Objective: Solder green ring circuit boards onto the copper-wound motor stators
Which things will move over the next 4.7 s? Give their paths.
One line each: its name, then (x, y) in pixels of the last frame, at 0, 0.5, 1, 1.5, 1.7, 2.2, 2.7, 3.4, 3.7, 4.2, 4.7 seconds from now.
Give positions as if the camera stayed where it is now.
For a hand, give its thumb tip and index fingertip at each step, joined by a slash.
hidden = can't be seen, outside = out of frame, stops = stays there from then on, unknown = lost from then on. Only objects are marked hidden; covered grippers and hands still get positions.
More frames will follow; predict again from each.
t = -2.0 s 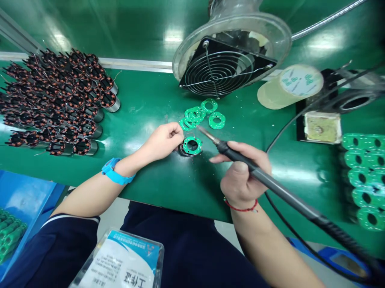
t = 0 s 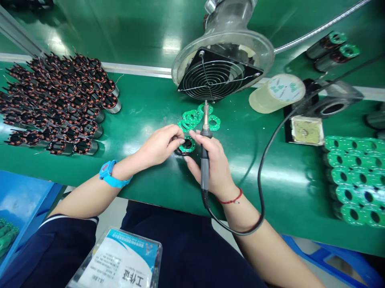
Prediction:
soldering iron: (205, 156) (210, 163) (249, 177) (250, 175) (249, 176) (247, 175) (230, 166) (213, 155) (208, 157) (207, 156) (199, 152)
copper-wound motor stator: (185, 148) (183, 148) (185, 147) (185, 147) (185, 147) (185, 147) (185, 147) (184, 146) (185, 143) (199, 145) (218, 157)
green ring circuit board: (187, 145) (186, 144) (187, 143) (187, 144) (187, 143) (187, 144) (187, 144) (187, 143) (187, 140) (204, 142) (222, 155)
left hand: (180, 140)/(180, 143) (179, 137)/(178, 141) (178, 138)/(177, 141) (179, 139)/(177, 142) (177, 138)/(176, 142) (178, 138)/(175, 142) (177, 138)/(175, 141) (185, 157)/(192, 136) (186, 152)/(188, 131) (185, 149)/(190, 131) (187, 148)/(194, 129)
right hand: (185, 157)/(192, 135) (195, 152)/(194, 135) (218, 164)/(215, 148) (218, 163)/(216, 147) (219, 164)/(215, 148) (217, 164)/(211, 150) unknown

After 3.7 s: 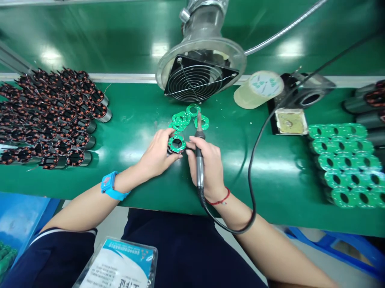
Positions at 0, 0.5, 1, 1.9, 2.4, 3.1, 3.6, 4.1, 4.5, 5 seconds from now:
soldering iron: (199, 158) (199, 156) (191, 153) (214, 152) (251, 123) (255, 124) (260, 131) (208, 132) (205, 138) (204, 145)
copper-wound motor stator: (175, 146) (186, 148) (198, 157) (182, 152) (184, 143) (135, 42) (91, 80) stops
green ring circuit board: (177, 143) (190, 145) (204, 156) (185, 149) (187, 140) (132, 29) (84, 50) stops
copper-wound motor stator: (103, 113) (103, 113) (103, 113) (103, 113) (103, 113) (103, 113) (100, 119) (163, 148) (168, 149) (166, 150)
green ring circuit board: (202, 122) (202, 122) (202, 122) (202, 122) (202, 122) (202, 122) (202, 122) (199, 123) (193, 136) (189, 144)
left hand: (179, 155)/(178, 134) (177, 151)/(180, 133) (180, 150)/(184, 131) (178, 151)/(177, 124) (179, 150)/(181, 134) (136, 63)/(121, 42) (112, 128)/(110, 124) (148, 151)/(151, 133) (171, 159)/(175, 140) (166, 158)/(173, 142)
right hand: (185, 151)/(187, 139) (185, 149)/(187, 134) (176, 150)/(183, 131) (201, 141)/(208, 124) (238, 115)/(240, 104) (242, 116)/(243, 104) (247, 116)/(246, 104) (199, 137)/(202, 120) (195, 145)/(195, 128) (189, 152)/(190, 135)

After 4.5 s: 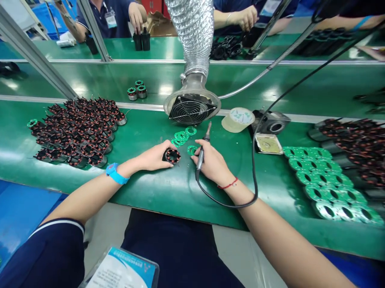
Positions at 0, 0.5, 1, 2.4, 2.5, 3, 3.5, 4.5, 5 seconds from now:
soldering iron: (202, 152) (201, 156) (228, 179) (228, 180) (228, 180) (228, 184) (214, 176) (200, 173) (189, 173)
copper-wound motor stator: (172, 156) (171, 157) (174, 158) (174, 156) (174, 156) (174, 157) (176, 157) (178, 167) (178, 166)
green ring circuit board: (192, 150) (189, 155) (188, 157) (188, 157) (188, 157) (188, 157) (195, 158) (187, 173) (186, 172)
left hand: (174, 166)/(178, 151) (170, 165)/(176, 152) (176, 166)/(180, 153) (175, 164)/(179, 150) (175, 164)/(179, 150) (176, 164)/(180, 151) (181, 167)/(179, 150) (172, 170)/(180, 162) (178, 160)/(170, 165)
right hand: (194, 157)/(194, 143) (189, 162)/(190, 148) (210, 170)/(209, 163) (212, 170)/(208, 168) (211, 170)/(208, 168) (207, 174)/(209, 166) (198, 169)/(202, 156) (181, 172)/(194, 155) (180, 175)/(182, 154)

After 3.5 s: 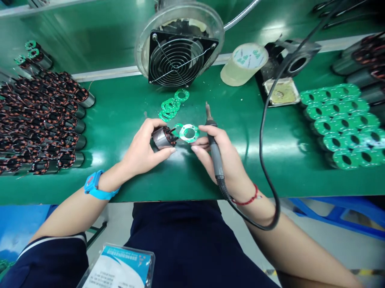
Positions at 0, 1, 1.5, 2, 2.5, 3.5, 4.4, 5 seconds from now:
soldering iron: (215, 152) (198, 153) (183, 154) (205, 146) (189, 143) (202, 153) (184, 148) (220, 155)
copper-wound motor stator: (164, 138) (169, 149) (169, 149) (170, 153) (172, 144) (178, 149) (163, 145) (164, 145)
green ring circuit board: (189, 133) (182, 153) (180, 152) (190, 145) (179, 137) (177, 148) (170, 143) (171, 143)
left hand: (172, 148)/(167, 127) (163, 153)/(172, 141) (168, 141)/(160, 148) (165, 155)/(162, 161) (171, 149)/(176, 132) (178, 151)/(187, 140) (165, 138)/(164, 143) (156, 137)/(157, 141)
right hand: (194, 146)/(197, 129) (173, 156)/(187, 130) (173, 157)/(171, 133) (182, 153)/(190, 126) (173, 147)/(171, 127) (185, 152)/(189, 136) (170, 150)/(163, 132) (195, 151)/(189, 141)

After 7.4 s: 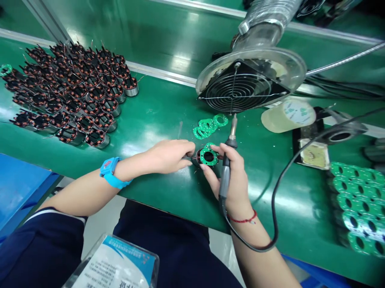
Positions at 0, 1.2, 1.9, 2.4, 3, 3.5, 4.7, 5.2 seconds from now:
soldering iron: (227, 166) (264, 196) (219, 170) (222, 166) (221, 179) hidden (239, 174) (220, 169)
copper-wound motor stator: (200, 158) (193, 162) (195, 162) (196, 160) (194, 158) (195, 157) stops
green ring circuit board: (209, 156) (199, 160) (201, 159) (202, 157) (201, 156) (202, 155) stops
left hand: (191, 160)/(190, 157) (188, 155)/(189, 156) (189, 154)/(188, 155) (196, 154)/(194, 156) (193, 148)/(192, 150) (194, 145)/(191, 149) (196, 143)/(193, 147) (194, 141)/(192, 146)
right hand: (200, 165)/(218, 144) (240, 184)/(232, 172) (197, 168)/(204, 146) (197, 168)/(210, 147) (207, 168)/(209, 151) unknown

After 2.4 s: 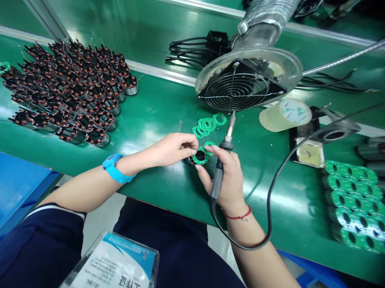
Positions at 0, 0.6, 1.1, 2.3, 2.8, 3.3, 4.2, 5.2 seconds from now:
soldering iron: (221, 164) (220, 176) hidden (237, 172) (219, 167) (243, 177) (238, 171) (215, 171)
copper-wound motor stator: (195, 158) (193, 157) (194, 155) (195, 154) (195, 154) (193, 154) (194, 153) (195, 150)
green ring circuit board: (201, 155) (200, 154) (201, 153) (201, 151) (200, 151) (198, 151) (198, 150) (198, 147)
left hand: (195, 152)/(193, 155) (193, 147)/(191, 149) (194, 144)/(190, 148) (195, 142)/(192, 145) (193, 139)/(191, 144) (190, 139)/(188, 143) (188, 139)/(189, 142) (194, 157)/(199, 140)
right hand: (196, 166)/(209, 146) (206, 166)/(208, 149) unknown

